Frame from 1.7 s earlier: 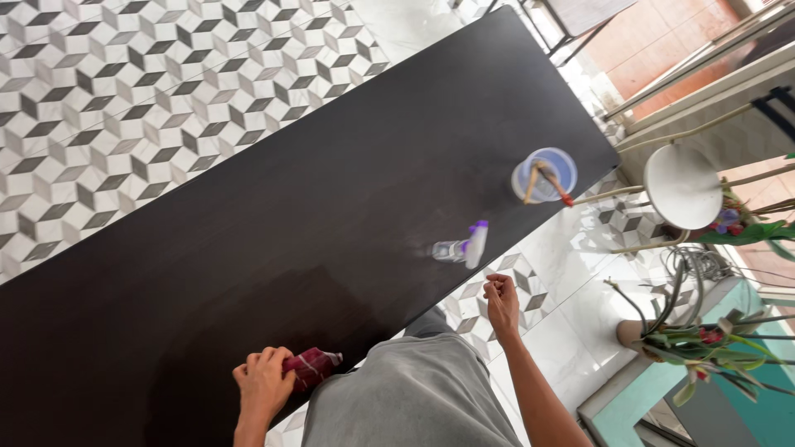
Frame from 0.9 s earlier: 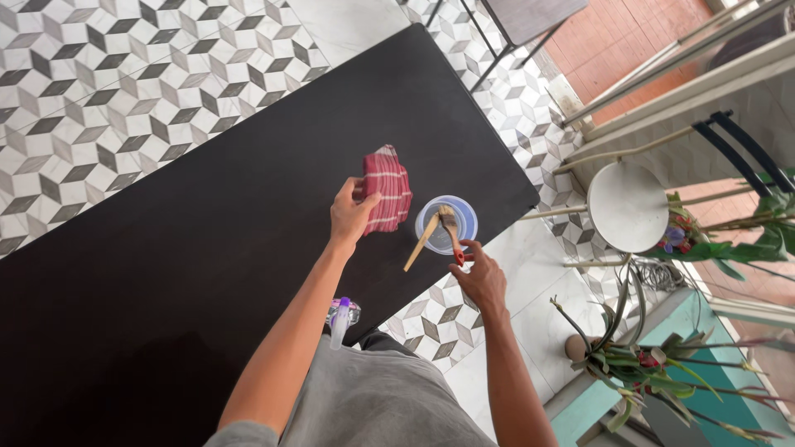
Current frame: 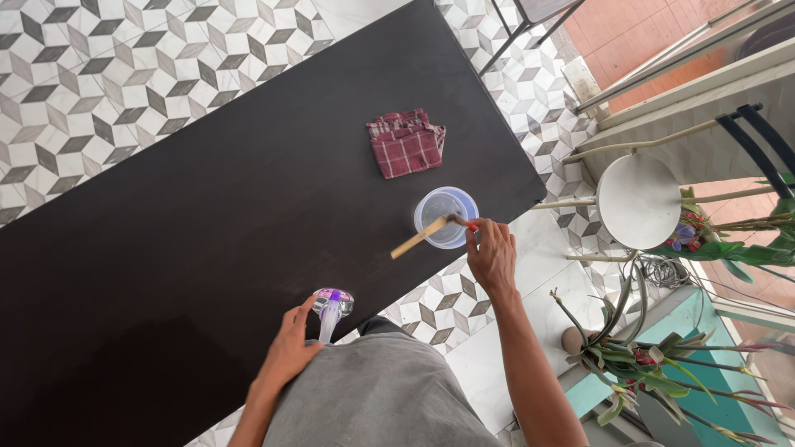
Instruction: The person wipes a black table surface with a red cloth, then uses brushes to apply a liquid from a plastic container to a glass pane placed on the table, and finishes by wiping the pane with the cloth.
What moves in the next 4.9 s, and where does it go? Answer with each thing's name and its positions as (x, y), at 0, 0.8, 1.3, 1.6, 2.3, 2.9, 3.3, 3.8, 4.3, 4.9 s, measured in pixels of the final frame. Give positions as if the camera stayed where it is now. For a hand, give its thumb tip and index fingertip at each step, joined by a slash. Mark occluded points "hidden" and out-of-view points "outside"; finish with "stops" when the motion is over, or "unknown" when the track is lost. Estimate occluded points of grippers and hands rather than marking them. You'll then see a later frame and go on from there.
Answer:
clear spray bottle with purple nozzle: (330, 309) (384, 245) (403, 221) stops
round clear plastic container: (446, 217) (446, 217) (446, 217) (454, 230) (424, 294) (293, 350) (223, 398) (179, 430) (155, 440) outside
red-handled paintbrush: (463, 222) (463, 244) (470, 242) (472, 248) (446, 268) (280, 348) (224, 402) (212, 407) (240, 339) (243, 312)
long wooden-handled brush: (419, 237) (419, 237) (419, 237) (419, 237) (432, 257) (257, 342) (191, 400) (153, 426) (128, 446) outside
left hand: (322, 344)/(313, 296) (392, 257)/(378, 223) (408, 260)/(383, 245) (433, 239)/(421, 243) (400, 298)/(391, 266) (285, 346)/(279, 322) (223, 393)/(217, 373) (186, 420)/(182, 395) (165, 434)/(167, 410) outside/(148, 442)
right hand: (467, 232)/(473, 227) (464, 247)/(473, 248) (473, 248)/(480, 251) (473, 249)/(482, 252) (441, 265)/(444, 248) (301, 340)/(295, 326) (251, 374)/(266, 368) (248, 381)/(266, 377) (275, 311)/(279, 307) (264, 292)/(275, 285)

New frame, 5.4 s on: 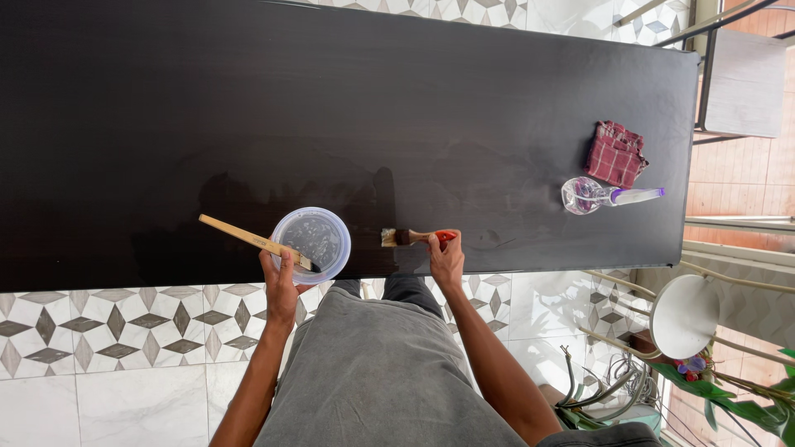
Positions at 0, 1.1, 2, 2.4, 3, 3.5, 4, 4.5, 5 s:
red-handled paintbrush: (417, 237) (423, 192) (460, 179) (486, 179) (484, 180) (408, 170) (458, 179) (486, 183) (402, 173)
right hand: (434, 233)/(439, 236) (435, 193)/(442, 202) (469, 176)/(480, 179) (491, 178)/(502, 181) (480, 177)/(490, 181) (409, 166)/(422, 173) (467, 177)/(478, 182) (485, 180)/(496, 188) (399, 178)/(412, 181)

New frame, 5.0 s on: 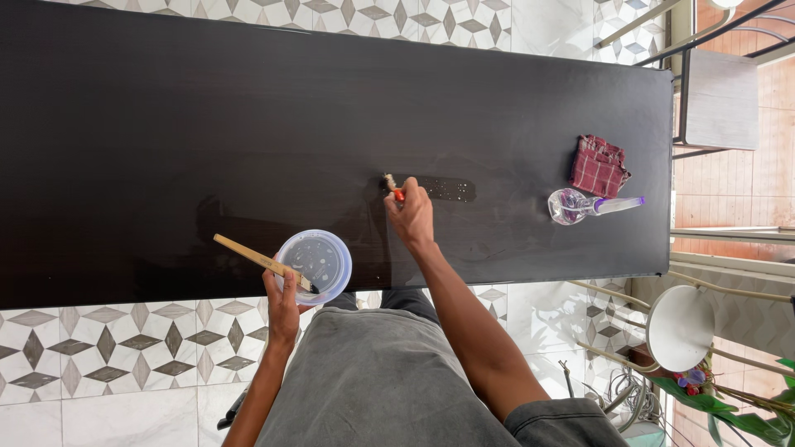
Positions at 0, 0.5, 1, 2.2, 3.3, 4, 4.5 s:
red-handled paintbrush: (394, 187) (449, 196) (477, 208) (478, 298) (472, 299) (461, 279) (466, 218)
right hand: (391, 192)/(403, 196) (454, 198)/(465, 204) (479, 213)/(490, 221) (485, 307)/(494, 301) (477, 309)/(477, 306) (466, 290)/(467, 285) (470, 226)/(471, 221)

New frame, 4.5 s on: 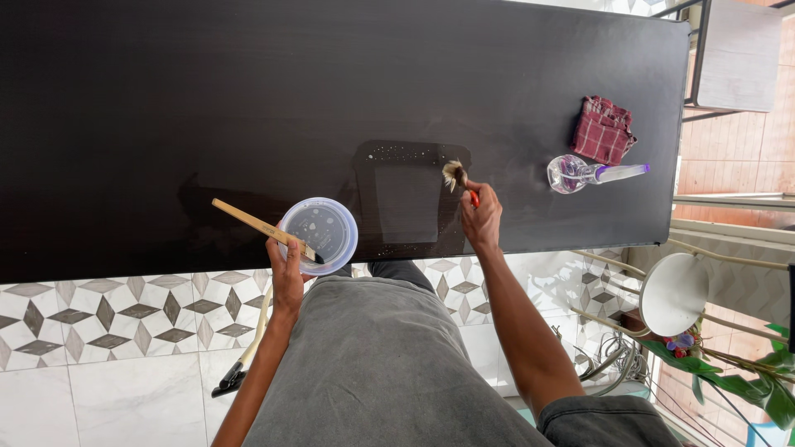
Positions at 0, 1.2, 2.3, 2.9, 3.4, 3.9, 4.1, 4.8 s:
round clear plastic container: (318, 236) (316, 239) (314, 236) (325, 228) (328, 231) (342, 234) (346, 230) (348, 225)
red-handled paintbrush: (463, 183) (410, 259) (468, 184) (417, 253) (458, 203) (373, 233) (372, 232) (412, 226)
long wooden-handled brush: (266, 230) (262, 233) (260, 233) (272, 219) (275, 219) (296, 219) (301, 213) (304, 209)
left hand: (289, 242)/(282, 224) (287, 245)/(282, 227) (286, 245)/(279, 225) (296, 232)/(292, 214) (299, 235)/(298, 215) (314, 233)/(309, 211) (320, 232)/(313, 211) (321, 225)/(316, 205)
right hand: (467, 191)/(469, 186) (417, 275)/(418, 268) (473, 195)/(475, 192) (427, 270)/(426, 262) (466, 210)/(465, 204) (377, 246)/(382, 238) (377, 238)/(384, 233) (424, 233)/(427, 232)

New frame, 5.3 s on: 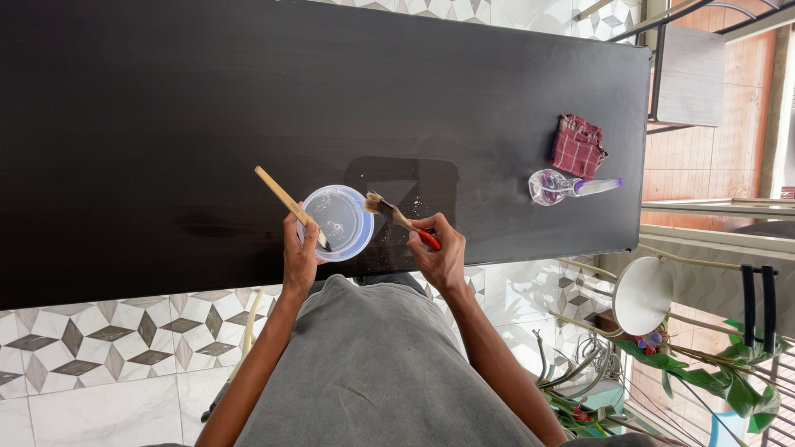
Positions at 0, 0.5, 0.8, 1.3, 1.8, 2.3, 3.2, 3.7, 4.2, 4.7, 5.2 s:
round clear plastic container: (335, 222) (317, 215) (299, 214) (280, 228) (268, 235) (250, 243) (256, 248) (259, 249) stops
red-handled paintbrush: (402, 221) (411, 192) (378, 173) (431, 171) (358, 162) (314, 179) (373, 184) (352, 223) (388, 183) (329, 241) (388, 165)
long wooden-handled brush: (292, 207) (269, 202) (247, 203) (225, 223) (210, 238) (190, 250) (194, 251) (198, 252) stops
left hand: (309, 221)/(303, 203) (290, 217)/(285, 198) (269, 216)/(264, 197) (250, 234)/(244, 217) (238, 246)/(230, 232) (223, 256)/(210, 244) (227, 258)/(219, 247) (229, 259)/(220, 248) (233, 261)/(225, 247) (232, 257)/(225, 244) (233, 255)/(224, 241)
right hand: (413, 230)/(417, 230) (421, 199)/(423, 199) (384, 177)/(388, 178) (438, 176)/(443, 177) (358, 174)/(365, 172) (322, 190)/(329, 185) (385, 193)/(387, 192) (361, 235)/(364, 232) (396, 196)/(401, 194) (345, 256)/(348, 250) (393, 176)/(400, 173)

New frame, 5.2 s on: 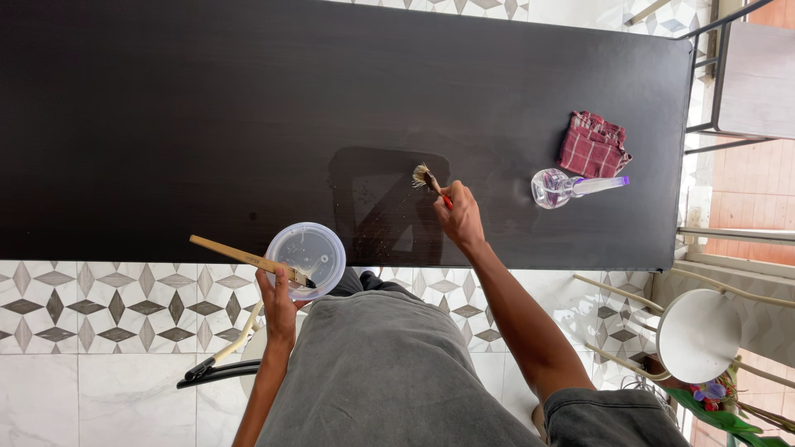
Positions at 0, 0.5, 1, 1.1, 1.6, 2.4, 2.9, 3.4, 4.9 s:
round clear plastic container: (306, 261) (303, 257) (295, 256) (295, 255) (294, 245) (290, 245) (291, 247) (289, 246) (296, 243)
red-handled paintbrush: (434, 186) (367, 192) (418, 192) (435, 194) (377, 261) (392, 272) (420, 208) (379, 270) (388, 277)
long wooden-handled brush: (251, 261) (249, 258) (241, 254) (240, 252) (239, 234) (237, 232) (238, 235) (237, 234) (246, 228)
left hand: (278, 269)/(271, 253) (277, 266)/(268, 253) (268, 265)/(265, 253) (267, 263)/(266, 252) (262, 247)/(268, 238) (259, 249)/(264, 239) (259, 250)/(262, 235) (259, 249)/(263, 238) (266, 245)/(273, 236)
right hand: (438, 197)/(445, 194) (368, 210)/(374, 205) (421, 210)/(428, 205) (437, 209)/(444, 206) (382, 280)/(388, 273) (398, 299)/(401, 290) (420, 227)/(428, 223) (393, 284)/(391, 280) (396, 292)/(400, 288)

